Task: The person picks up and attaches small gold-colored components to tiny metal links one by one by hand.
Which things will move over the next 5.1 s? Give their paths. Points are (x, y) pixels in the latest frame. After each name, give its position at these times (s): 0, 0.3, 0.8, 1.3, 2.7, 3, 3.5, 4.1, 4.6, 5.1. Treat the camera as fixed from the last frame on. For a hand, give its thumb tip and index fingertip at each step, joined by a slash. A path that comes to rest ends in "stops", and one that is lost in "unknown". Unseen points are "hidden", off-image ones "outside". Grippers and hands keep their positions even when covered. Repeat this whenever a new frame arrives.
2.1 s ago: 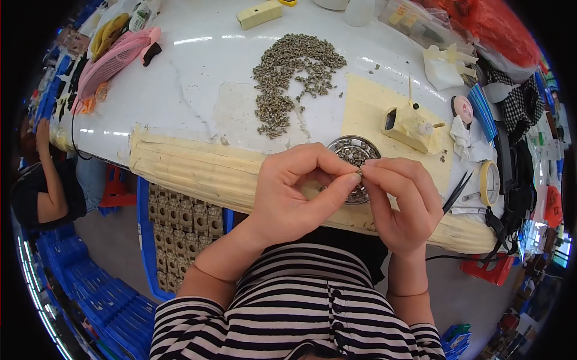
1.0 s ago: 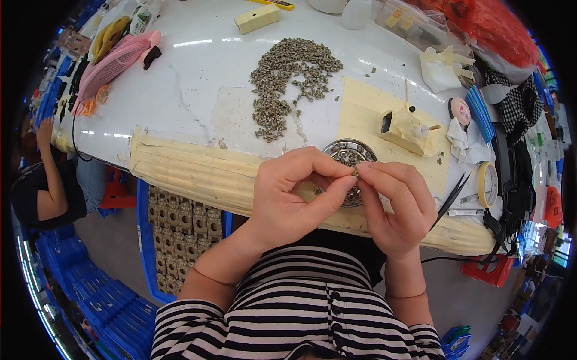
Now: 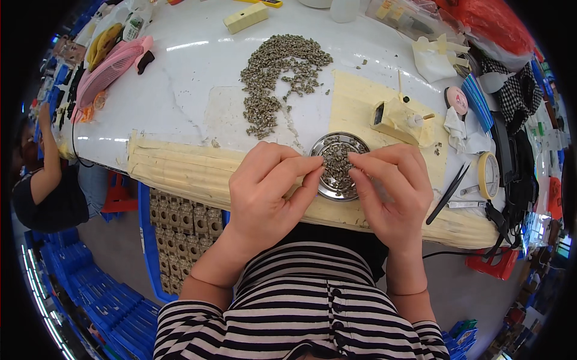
tiny metal link: (324, 164) (308, 156) (314, 160) (341, 174) stops
left hand: (311, 171)/(316, 159) (292, 163)/(297, 151) (298, 167)/(304, 155) (334, 182)/(336, 176) (329, 187)/(331, 181) (329, 181)/(328, 178) stops
right hand: (350, 174)/(356, 159) (338, 182)/(347, 165) (341, 185)/(353, 165) (347, 182)/(346, 167) (347, 180)/(349, 172) (348, 181)/(349, 171) (345, 184)/(347, 169) (349, 180)/(350, 171) stops

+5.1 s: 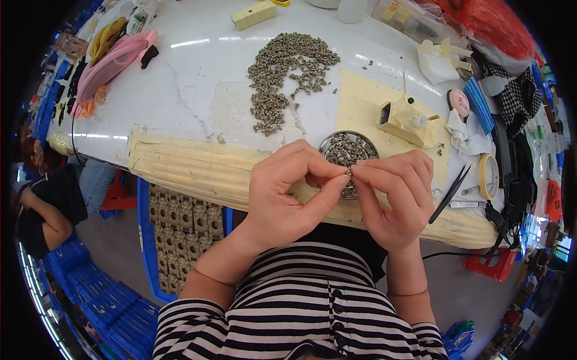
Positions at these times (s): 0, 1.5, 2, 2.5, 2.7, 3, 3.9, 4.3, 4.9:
tiny metal link: (349, 171) hidden (349, 170) (337, 173) (334, 164) (290, 105) hidden hidden hidden

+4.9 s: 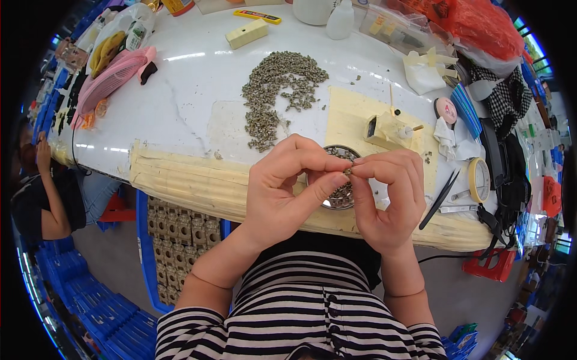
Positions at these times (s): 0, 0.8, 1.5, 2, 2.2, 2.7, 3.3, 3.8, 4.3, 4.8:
right hand: (349, 172)/(358, 171) (347, 176)/(355, 172) (348, 177)/(353, 175) (349, 179)/(355, 176) (350, 179)/(355, 174) (349, 180)/(358, 178) (346, 185)/(352, 181) (349, 182)/(359, 178) (348, 181)/(356, 179) (348, 183)/(359, 183)

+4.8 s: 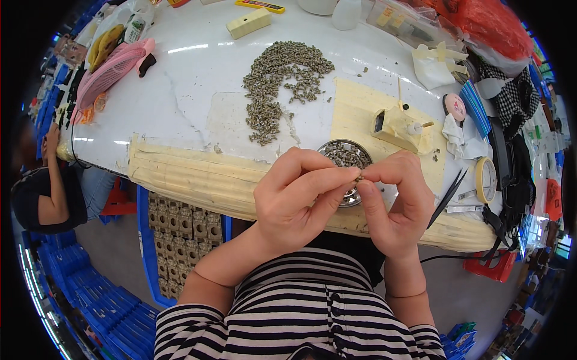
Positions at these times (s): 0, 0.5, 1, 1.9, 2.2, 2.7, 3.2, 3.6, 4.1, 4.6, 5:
tiny metal link: (359, 178) (357, 179) (355, 173) stops
right hand: (354, 180)/(365, 181) (356, 178)/(366, 181) (357, 181)/(365, 173) (357, 176)/(362, 166) (357, 175)/(362, 167) (354, 174)/(357, 164) (355, 172)/(359, 167) (355, 173)/(359, 168) (356, 175)/(360, 167) (356, 175)/(361, 169) (367, 170)/(374, 164)

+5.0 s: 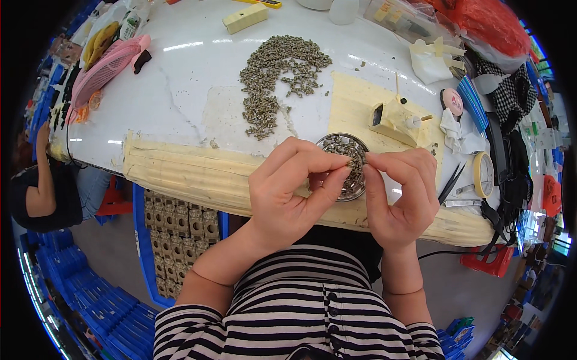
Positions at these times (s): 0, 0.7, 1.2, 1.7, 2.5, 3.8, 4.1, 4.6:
wooden-handled glue needle: (425, 118) (427, 122) (398, 162) (392, 162) (422, 154) (396, 156) (393, 154) (448, 131)
right hand: (364, 163)/(372, 157) (434, 122)/(442, 122) (402, 158)/(401, 152) (395, 157)/(395, 152) (431, 151)/(424, 145) (393, 153)/(399, 154) (392, 151)/(398, 152) (454, 127)/(456, 131)

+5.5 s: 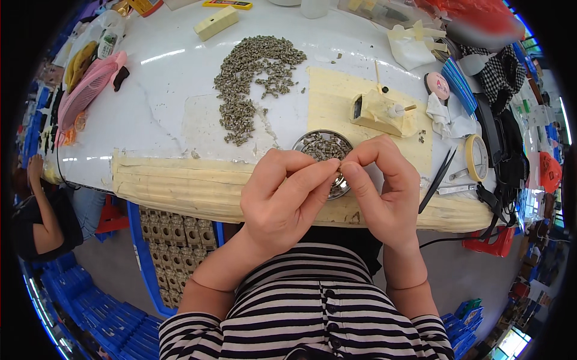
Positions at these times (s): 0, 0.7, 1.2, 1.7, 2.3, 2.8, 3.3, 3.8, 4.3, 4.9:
tiny metal link: (340, 167) (344, 165) (340, 169) (346, 171) (341, 167) (339, 170) (346, 171) (353, 182) (349, 176) (346, 170)
left hand: (327, 173)/(334, 160) (327, 171)/(332, 161) (330, 177)/(331, 164) (334, 177)/(339, 167) (331, 178)/(330, 167) (331, 175)/(330, 164) (333, 176)/(339, 165) (339, 187)/(347, 172) (332, 178)/(340, 170) (331, 173)/(337, 165)
right hand: (340, 168)/(349, 168) (347, 170)/(354, 161) (341, 177)/(346, 162) (345, 175)/(354, 168) (340, 182)/(345, 163) (343, 182)/(344, 164) (342, 180)/(352, 172) (350, 180)/(358, 182) (345, 178)/(357, 176) (345, 174)/(355, 172)

